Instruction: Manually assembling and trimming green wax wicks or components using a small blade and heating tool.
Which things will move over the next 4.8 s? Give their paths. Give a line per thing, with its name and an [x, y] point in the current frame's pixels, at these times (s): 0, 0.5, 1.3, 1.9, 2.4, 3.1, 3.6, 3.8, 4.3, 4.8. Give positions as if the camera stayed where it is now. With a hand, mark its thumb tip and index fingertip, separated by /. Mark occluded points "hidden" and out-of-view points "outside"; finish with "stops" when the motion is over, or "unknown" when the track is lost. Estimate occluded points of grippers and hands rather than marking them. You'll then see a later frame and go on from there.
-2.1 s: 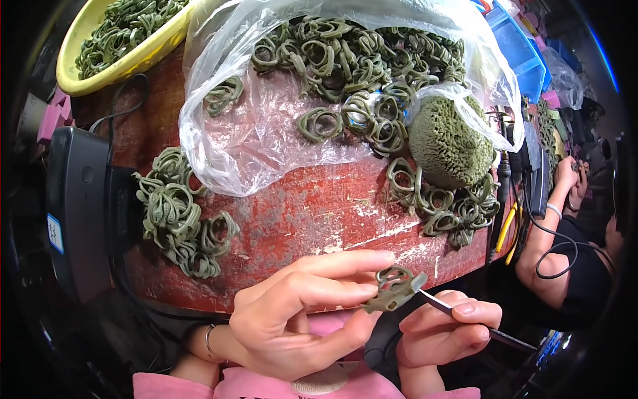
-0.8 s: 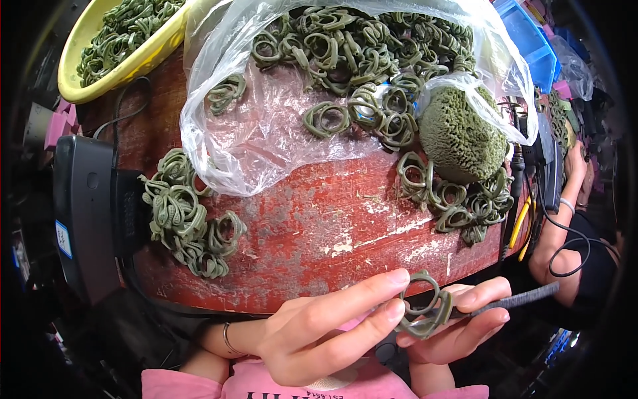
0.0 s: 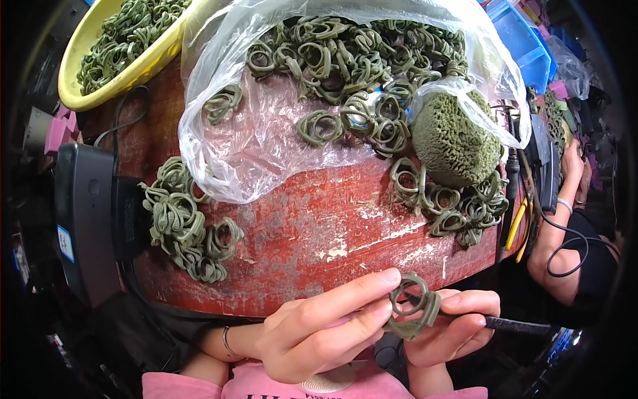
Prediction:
flat metal trimming blade: [483, 320] [478, 318] [475, 337] [472, 306] [465, 282] [465, 280] [464, 280] [465, 280] [468, 283] [469, 273]
green wax ring piece: [412, 306] [395, 286] [402, 289] [396, 265] [398, 262] [399, 264] stops
left hand: [383, 310]/[379, 301] [376, 307]/[370, 284] [385, 313]/[378, 288] [379, 289]/[386, 264] [384, 284]/[387, 263] [383, 283]/[386, 265] [384, 285]/[386, 266] stops
right hand: [479, 323]/[453, 302] [480, 323]/[451, 299] [471, 359]/[447, 312] [460, 307]/[437, 277] [470, 284]/[433, 268] [472, 283]/[430, 273] [467, 281]/[425, 272] [475, 283]/[436, 271] [471, 282]/[431, 272] [470, 272]/[425, 268]

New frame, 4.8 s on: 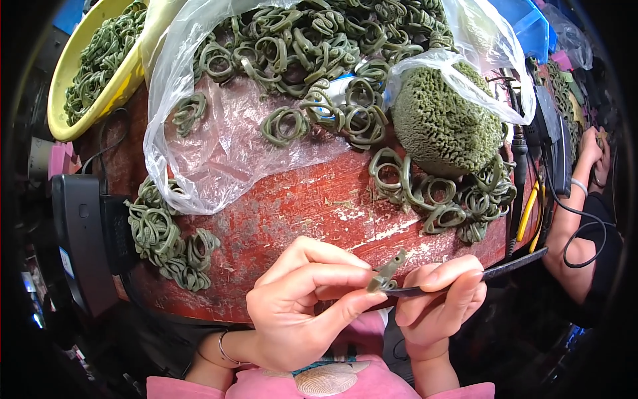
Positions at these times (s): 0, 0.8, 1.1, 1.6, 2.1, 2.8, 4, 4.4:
flat metal trimming blade: [469, 278] [543, 268] [520, 196] [469, 302] [465, 330] hidden [431, 325] [447, 326]
black soldering iron: [519, 150] [519, 150] [537, 139] [492, 236] [459, 291] hidden [408, 303] [432, 300]
green wax ring piece: [386, 273] [368, 267] [357, 259] [356, 261] [366, 261] [362, 258] stops
left hand: [374, 294]/[368, 275] [364, 290]/[356, 268] [358, 282]/[345, 263] [354, 284]/[338, 265] [363, 285]/[349, 262] [354, 284]/[345, 259] stops
right hand: [469, 278]/[419, 271] [566, 185]/[552, 168] [525, 149]/[538, 138] [461, 253]/[492, 243] [418, 317]/[455, 288] unknown

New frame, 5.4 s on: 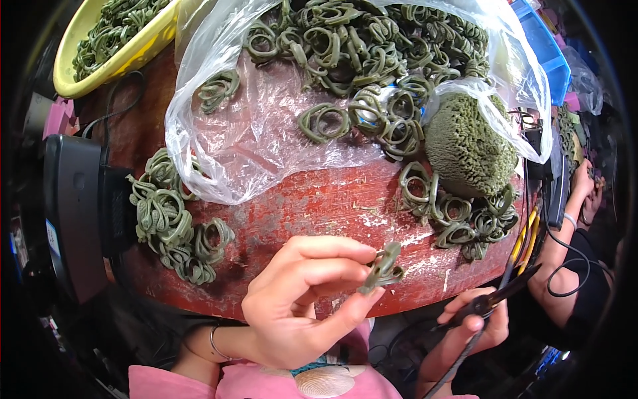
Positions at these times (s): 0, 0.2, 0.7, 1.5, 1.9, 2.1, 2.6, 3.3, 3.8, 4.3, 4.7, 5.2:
flat metal trimming blade: [474, 339] [496, 331] [438, 337] [433, 335] [432, 334] [434, 335] [435, 335] [440, 335] [517, 232] [536, 290] [460, 363] [443, 353]
black soldering iron: [483, 304] [518, 278] [429, 310] [419, 309] [419, 307] [422, 309] [421, 309] [432, 311] [540, 176] [527, 183] stops
green wax ring piece: [383, 268] [385, 276] [377, 275] [371, 276] [372, 276] [374, 277] [373, 278] [379, 277] [354, 278] [374, 289] [372, 299] [378, 305]
left hand: [371, 293]/[366, 268] [361, 294]/[355, 275] [367, 294]/[358, 280] [368, 290]/[358, 274] [370, 290]/[360, 273] [371, 290]/[361, 274] [371, 290]/[362, 276] [364, 287]/[360, 280] [361, 288]/[341, 262] [363, 295]/[355, 259] [362, 302]/[354, 278] [379, 308]/[371, 286]
right hand: [475, 319]/[467, 299] [512, 290]/[500, 274] [396, 322]/[428, 304] [390, 322]/[425, 304] [391, 321]/[426, 303] [391, 322]/[427, 303] [390, 326]/[427, 303] [395, 320]/[431, 302] [525, 180]/[532, 188] [577, 224]/[562, 199] [434, 363]/[437, 304] [400, 346]/[414, 318]

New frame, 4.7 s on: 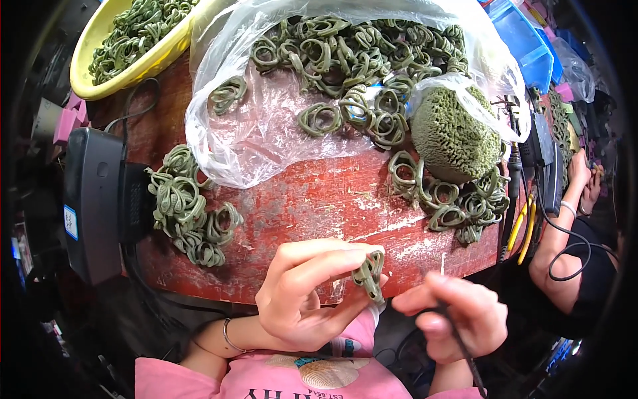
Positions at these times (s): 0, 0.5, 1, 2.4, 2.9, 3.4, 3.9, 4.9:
flat metal trimming blade: [457, 334] [439, 324] [437, 324] [433, 315] [439, 243] [445, 267] [447, 298] [483, 289]
green wax ring piece: [403, 173] [403, 173] [403, 173] hidden [405, 177] [417, 196] [436, 258] [451, 229]
left hand: [362, 285]/[350, 251] [377, 287]/[365, 257] [382, 290]/[365, 256] [208, 239]/[149, 209] [174, 229]/[133, 186] [311, 274]/[318, 261] [375, 281]/[378, 249] [384, 295]/[361, 273]
right hand: [430, 332]/[431, 278] [396, 316]/[409, 291] [402, 324]/[415, 297] [402, 267]/[403, 249] [418, 196]/[431, 176] [424, 220]/[433, 210] [422, 271]/[442, 265] [456, 239]/[470, 219]

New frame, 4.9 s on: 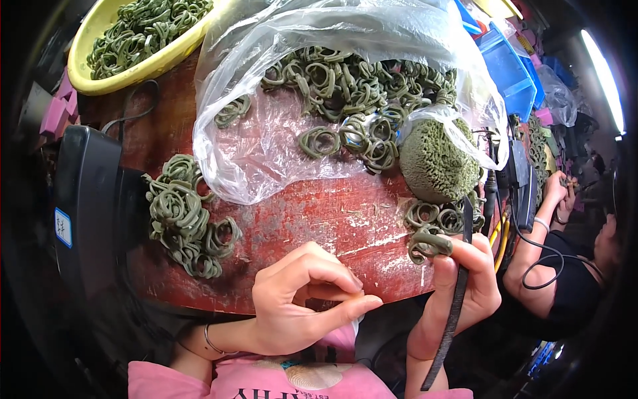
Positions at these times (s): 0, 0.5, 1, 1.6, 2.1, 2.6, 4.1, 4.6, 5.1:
flat metal trimming blade: [459, 294] [437, 253] [393, 212] [423, 285] [414, 288] [440, 309] [439, 317] [446, 315] [438, 313]
green wax ring piece: [381, 155] [381, 155] [376, 177] [375, 283] [377, 279] [351, 290] [356, 291] stops
left hand: [369, 303]/[350, 284] [362, 293]/[348, 288] [360, 293]/[345, 288] [356, 292]/[356, 260] [359, 292]/[352, 259] [357, 284]/[359, 260] [350, 288]/[361, 265] [350, 286]/[361, 263] [354, 287]/[364, 258]
right hand: [434, 253]/[446, 236] [438, 185]/[448, 167] [397, 180]/[392, 158] [375, 273]/[367, 278] [374, 279]/[368, 283] [408, 292]/[403, 261] [419, 324]/[393, 293] [410, 311]/[394, 286] [401, 303]/[390, 277]

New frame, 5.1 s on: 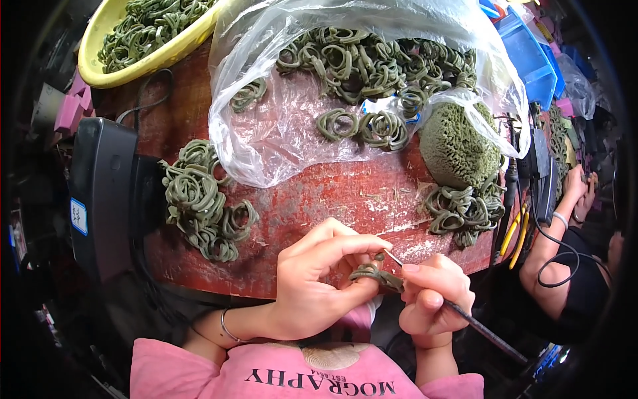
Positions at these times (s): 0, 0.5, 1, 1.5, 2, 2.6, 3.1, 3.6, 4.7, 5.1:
flat metal trimming blade: [454, 306] [463, 310] [459, 306] [472, 296] [466, 308] [457, 312] [449, 319] [457, 309] stops
left hand: [372, 274]/[383, 244] [370, 273]/[382, 249] [372, 274]/[385, 250] [379, 272]/[390, 249] [378, 262]/[392, 248] [371, 272]/[379, 246] [371, 273]/[379, 252] [372, 267]/[375, 253] [373, 272]/[382, 239] [377, 273]/[383, 244]
right hand: [417, 293]/[408, 265] [433, 299]/[419, 275] [421, 292]/[412, 271] [455, 284]/[429, 268] [439, 311]/[417, 290] [416, 309]/[415, 286] [405, 304]/[411, 284] [422, 307]/[417, 281] [407, 297]/[410, 273] [416, 296]/[422, 275]

